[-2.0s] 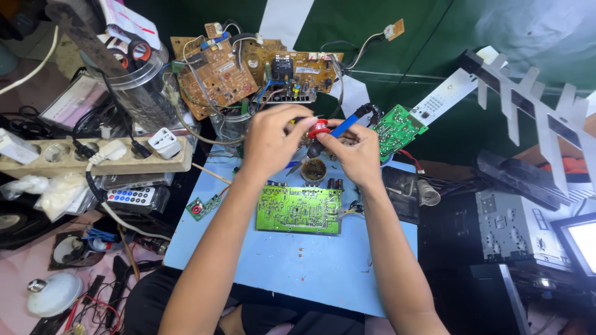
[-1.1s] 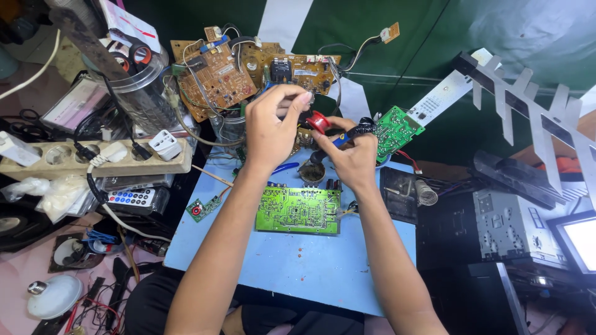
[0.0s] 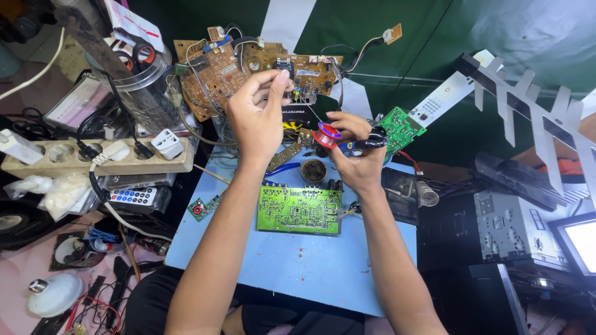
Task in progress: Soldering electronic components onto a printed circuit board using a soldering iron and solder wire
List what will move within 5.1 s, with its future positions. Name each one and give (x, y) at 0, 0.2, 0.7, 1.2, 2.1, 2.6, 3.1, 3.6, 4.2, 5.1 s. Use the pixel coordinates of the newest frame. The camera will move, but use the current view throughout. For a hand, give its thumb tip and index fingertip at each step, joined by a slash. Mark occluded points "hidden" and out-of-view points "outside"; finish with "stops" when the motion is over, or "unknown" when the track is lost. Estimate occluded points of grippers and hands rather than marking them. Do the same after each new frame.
red solder wire spool: (327, 136) (330, 130) (333, 125) (327, 129) (223, 185) (231, 151) (226, 163) (231, 168) (230, 169) (222, 165)
blue-handled soldering iron: (345, 146) (346, 143) (347, 140) (341, 142) (341, 143) (336, 143) (333, 146) (326, 141) stops
left hand: (284, 76)/(287, 76) (297, 87)/(293, 71) (312, 128)/(296, 102) (317, 121)/(316, 117) (219, 190)/(220, 182) (223, 155)/(233, 147) (236, 163)/(236, 161) (237, 167)/(232, 155) (236, 168)/(230, 158) (228, 164)/(223, 155)
right hand: (320, 135)/(331, 126) (321, 132)/(333, 124) (320, 134)/(332, 121) (314, 137)/(326, 125) (336, 122)/(338, 126) (330, 121)/(327, 133) (323, 128)/(330, 147) (327, 124)/(325, 134) (319, 130)/(325, 134) (323, 128)/(328, 132)

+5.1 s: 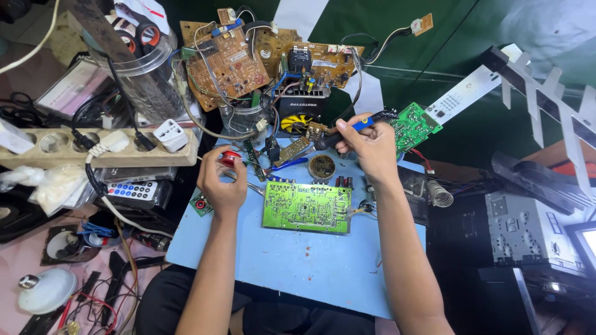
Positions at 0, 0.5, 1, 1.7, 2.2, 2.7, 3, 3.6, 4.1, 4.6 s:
red solder wire spool: (229, 159) (235, 159) (237, 157) (249, 164) (243, 161) (243, 160) (245, 161) (245, 160) (242, 157) (240, 157)
blue-handled soldering iron: (345, 133) (340, 133) (338, 132) (330, 139) (328, 139) (332, 136) (330, 139) (335, 138) (334, 135) (337, 125)
left hand: (235, 158)/(230, 149) (241, 157)/(235, 149) (242, 156)/(237, 142) (261, 167)/(252, 151) (256, 164)/(246, 148) (256, 158)/(243, 149) (256, 157)/(244, 148) (254, 158)/(244, 149) stops
right hand: (339, 123)/(344, 127) (334, 121)/(339, 126) (332, 123)/(334, 123) (326, 134)/(327, 130) (323, 144)/(326, 130) (327, 142)/(330, 129) (327, 143)/(328, 129) (330, 142)/(332, 128) (330, 140)/(332, 125) (333, 131)/(337, 107)

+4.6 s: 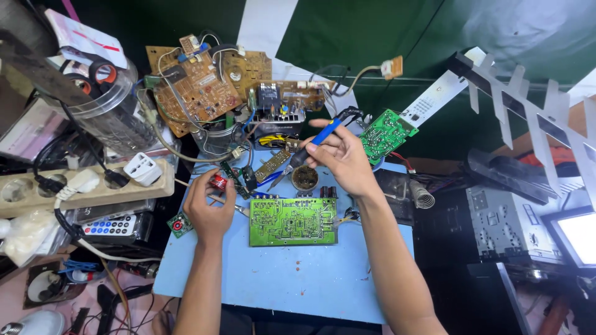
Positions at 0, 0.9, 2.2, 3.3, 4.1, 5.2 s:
red solder wire spool: (218, 182) (214, 182) (216, 185) (258, 147) (258, 130) (258, 132)
blue-handled soldering iron: (312, 143) (311, 129) (312, 136) (323, 141) (327, 160) (324, 157)
black box with yellow fan: (277, 132) (277, 132) (277, 132) (282, 127) (289, 122) (292, 130)
brown circuit board with transformer and heatsink: (291, 98) (291, 98) (291, 98) (293, 86) (298, 74) (304, 93)
left hand: (229, 180)/(217, 171) (222, 179)/(214, 168) (219, 182)/(221, 169) (265, 143)/(264, 145) (269, 121)/(261, 134) (283, 125)/(266, 130)
right hand: (308, 149)/(310, 124) (304, 139)/(308, 92) (305, 146)/(307, 96) (318, 154)/(310, 94) (320, 170)/(321, 113) (316, 169)/(318, 115)

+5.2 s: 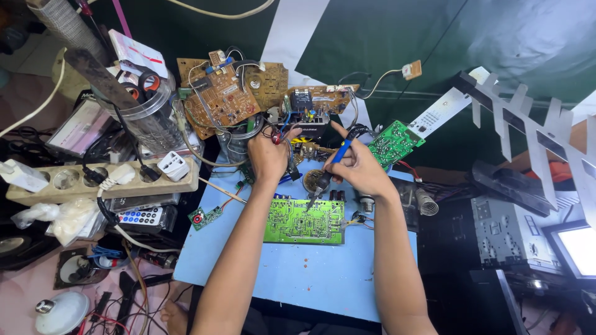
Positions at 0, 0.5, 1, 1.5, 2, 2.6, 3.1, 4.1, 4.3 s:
red solder wire spool: (276, 136) (278, 134) (278, 135) (274, 136) (267, 144) (245, 177) (254, 188) (333, 149) (332, 149)
blue-handled soldering iron: (335, 161) (338, 161) (339, 161) (337, 162) (336, 162) (344, 160) (344, 165) (352, 175) (352, 175)
brown circuit board with transformer and heatsink: (319, 102) (318, 92) (318, 90) (319, 95) (317, 95) (322, 95) stops
left hand: (299, 131)/(283, 135) (293, 135)/(282, 140) (293, 127)/(283, 145) (290, 131)/(280, 146) (283, 148)/(280, 155) (240, 176)/(255, 168) (259, 195)/(255, 175) (336, 161)/(340, 131) (340, 163)/(339, 132)
right hand: (327, 171)/(331, 123) (332, 169)/(336, 122) (332, 169)/(334, 123) (330, 170)/(332, 125) (328, 170)/(331, 126) (336, 166)/(335, 141) (337, 171)/(335, 145) (334, 180)/(334, 174) (333, 184)/(335, 179)

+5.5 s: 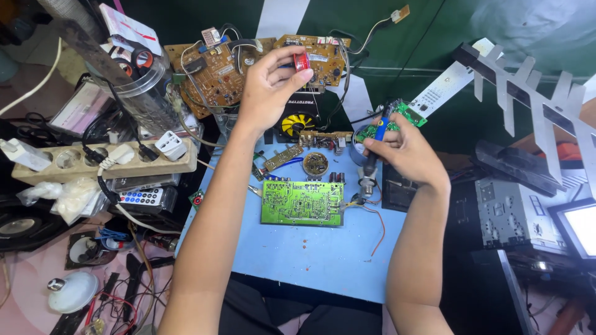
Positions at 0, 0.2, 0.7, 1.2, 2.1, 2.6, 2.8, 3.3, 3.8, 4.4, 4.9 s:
red solder wire spool: (302, 63) (299, 65) (299, 71) (297, 70) (295, 69) (294, 69) (293, 70) (295, 78) (248, 53) (228, 152) (223, 166)
blue-handled soldering iron: (377, 141) (386, 144) (426, 144) (442, 171) (433, 199) (426, 194) stops
left hand: (309, 74)/(305, 51) (308, 76)/(303, 53) (307, 81)/(300, 58) (304, 81)/(299, 58) (303, 81)/(298, 57) (302, 82)/(298, 58) (301, 84)/(298, 59) (302, 92)/(299, 66) (245, 66)/(246, 38) (221, 155)/(226, 144) (211, 164)/(220, 153)
right hand: (365, 141)/(370, 127) (377, 143)/(380, 138) (416, 147)/(417, 140) (437, 175)/(434, 171) (428, 200)/(430, 195) (422, 198)/(437, 180) (428, 228)/(468, 212) (318, 136)/(331, 107) (303, 119)/(330, 98) (455, 239)/(485, 231) (427, 211)/(438, 196)

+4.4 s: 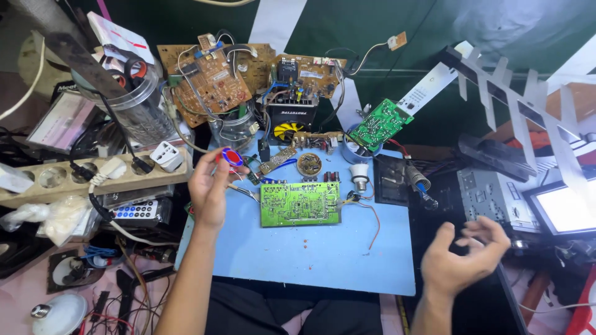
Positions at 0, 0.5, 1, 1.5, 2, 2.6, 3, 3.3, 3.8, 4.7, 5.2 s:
red solder wire spool: (231, 159) (226, 173) (228, 176) (229, 174) (225, 171) (226, 172) (223, 175) (225, 173) (230, 173) (238, 175) (240, 177)
blue-handled soldering iron: (421, 186) (420, 187) (419, 184) (421, 181) (427, 184) (426, 163) (399, 148) (345, 157) (330, 142) (316, 154) (315, 155)
left hand: (225, 162)/(228, 150) (213, 172)/(221, 160) (222, 176)/(229, 165) (229, 175)/(227, 165) (231, 175)/(225, 167) (231, 176)/(227, 166) (225, 178)/(223, 169) (226, 175)/(221, 168) (232, 174)/(228, 169) (243, 184)/(234, 165) (250, 185)/(235, 169)
right hand: (454, 228)/(481, 220) (423, 204)/(433, 189) (417, 192)/(423, 187) (426, 189)/(426, 185) (434, 190)/(435, 186) (423, 157)/(441, 153) (414, 126)/(425, 132) (363, 137)/(363, 127) (339, 125)/(336, 123) (314, 155)/(313, 146) (313, 158)/(313, 147)

